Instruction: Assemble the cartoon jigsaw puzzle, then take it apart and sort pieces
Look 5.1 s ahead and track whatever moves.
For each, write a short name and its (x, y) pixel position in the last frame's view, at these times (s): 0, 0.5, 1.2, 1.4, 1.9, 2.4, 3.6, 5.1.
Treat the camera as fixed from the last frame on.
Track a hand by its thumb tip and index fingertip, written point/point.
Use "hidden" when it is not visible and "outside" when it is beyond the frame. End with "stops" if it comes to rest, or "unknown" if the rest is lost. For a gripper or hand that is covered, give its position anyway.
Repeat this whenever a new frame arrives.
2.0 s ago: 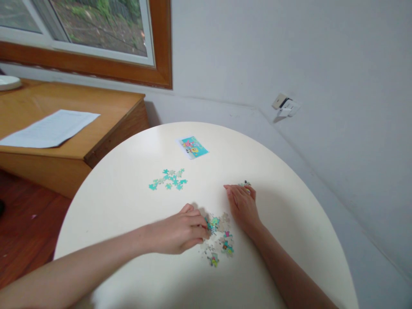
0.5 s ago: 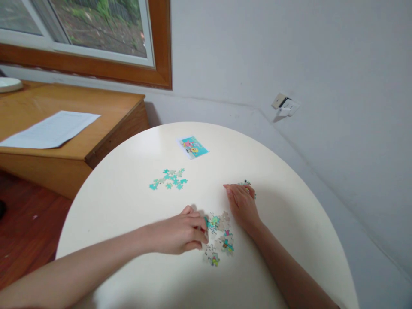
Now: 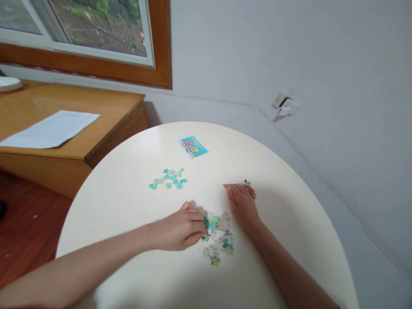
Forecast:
teal puzzle piece: (206, 221) (206, 221) (206, 221) (206, 221) (206, 221) (206, 221) (205, 221) (195, 202)
left hand: (203, 234)/(202, 240) (195, 233)/(191, 236) (201, 226)/(207, 220) (201, 224)/(204, 221) (201, 222)/(204, 218) (201, 221)/(200, 220) (202, 222)/(203, 220) (191, 202)/(193, 203)
right hand: (229, 189)/(222, 188) (229, 190)/(222, 188) (229, 189)/(222, 188) (229, 189)/(222, 188) (212, 214)/(210, 210) (212, 216)/(214, 214) (216, 211)/(218, 211) (219, 207)/(220, 210)

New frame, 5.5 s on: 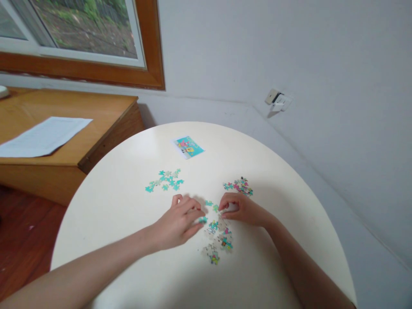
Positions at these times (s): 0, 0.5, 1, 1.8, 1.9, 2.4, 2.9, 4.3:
multicolored puzzle piece: hidden hidden (217, 223) (222, 198) (227, 193) (230, 195) hidden (230, 195)
left hand: (203, 223)/(205, 217) (208, 239)/(209, 236) (208, 237)/(209, 236) (206, 231)/(206, 234) (206, 231)/(206, 235) (205, 228)/(206, 232) (201, 226)/(202, 231) (187, 199)/(188, 204)
right hand: (220, 215)/(221, 213) (220, 223)/(220, 218) (215, 234)/(211, 224) (222, 196)/(222, 199) (227, 191)/(226, 193) (230, 191)/(229, 193) (218, 200)/(219, 203) (204, 234)/(204, 232)

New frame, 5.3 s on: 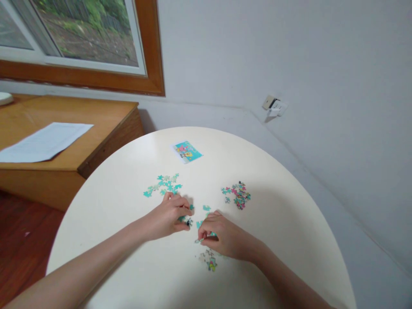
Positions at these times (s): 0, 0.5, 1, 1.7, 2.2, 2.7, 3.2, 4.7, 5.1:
black and white puzzle piece: (189, 221) (188, 220) (189, 218) (188, 218) (189, 217) (189, 218) (189, 217) (218, 202) (235, 208)
green patterned puzzle piece: (199, 240) (225, 203) (226, 207) stops
left hand: (189, 230)/(192, 218) (191, 224)/(190, 222) (191, 224)/(191, 219) (189, 222)/(191, 219) (189, 223)/(190, 217) (184, 220)/(189, 218) (186, 221)/(189, 216) (197, 220)/(189, 226) (196, 218)/(188, 225)
right hand: (203, 240)/(202, 243) (227, 202)/(227, 207) (228, 206)/(230, 210) (227, 206)/(232, 210) (227, 205)/(232, 210) (227, 205)/(232, 210) (227, 205)/(232, 210) (219, 200)/(218, 208) (234, 204)/(239, 213)

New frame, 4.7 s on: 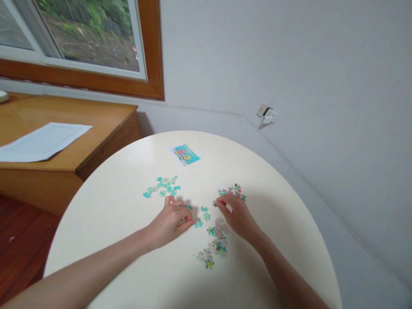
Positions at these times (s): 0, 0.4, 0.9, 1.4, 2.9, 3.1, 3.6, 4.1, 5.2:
black and white puzzle piece: (215, 203) (231, 210) (231, 211) (230, 210) hidden hidden hidden hidden hidden
teal and yellow puzzle piece: (211, 231) (211, 231) (211, 231) (211, 231) (213, 211) (219, 202) (218, 203) (218, 204) hidden
right hand: (216, 202)/(215, 210) (230, 206)/(235, 215) (230, 207)/(236, 212) (231, 207)/(236, 211) (213, 209)/(213, 209) (219, 200)/(218, 200) (218, 200)/(218, 200) (216, 235)/(214, 231) (210, 220)/(209, 219)

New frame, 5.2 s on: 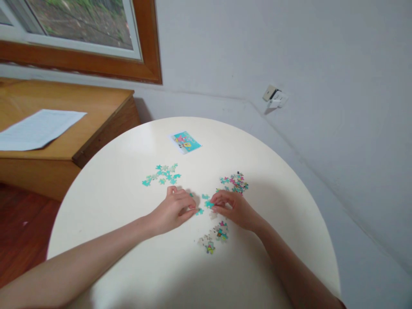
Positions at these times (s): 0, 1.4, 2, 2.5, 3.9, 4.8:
teal puzzle piece: (209, 204) (178, 177) stops
pale teal puzzle piece: hidden hidden hidden (215, 200) (207, 205) (198, 206)
left hand: (196, 209)/(192, 213) (172, 183)/(174, 188) (160, 187)/(160, 190) (165, 179)/(162, 182) (180, 196)/(179, 197) (195, 204)/(192, 209)
right hand: (210, 208)/(210, 206) (209, 201)/(205, 199) (210, 200)/(204, 201) (214, 200)/(211, 203) (207, 207)/(210, 207) (201, 208)/(203, 212)

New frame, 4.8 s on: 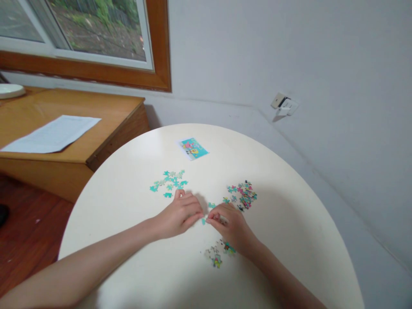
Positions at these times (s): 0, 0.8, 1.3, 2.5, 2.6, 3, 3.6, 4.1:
pale teal puzzle piece: (205, 215) (177, 193) (178, 192) hidden hidden hidden hidden hidden
teal-green puzzle piece: hidden hidden (222, 220) (221, 209) (220, 210) (204, 217) (186, 200) (178, 197)
left hand: (202, 212)/(199, 218) (182, 193)/(175, 197) (180, 194)/(175, 194) (187, 193)/(187, 199) (189, 197)/(189, 201) (207, 219)/(202, 222) (186, 197)/(181, 202) (169, 183)/(165, 189)
right hand: (208, 217)/(210, 221) (227, 207)/(227, 211) (226, 221)/(222, 221) (225, 205)/(227, 214) (224, 206)/(226, 216) (207, 215)/(211, 229) (220, 225)/(219, 222) (221, 228)/(219, 226)

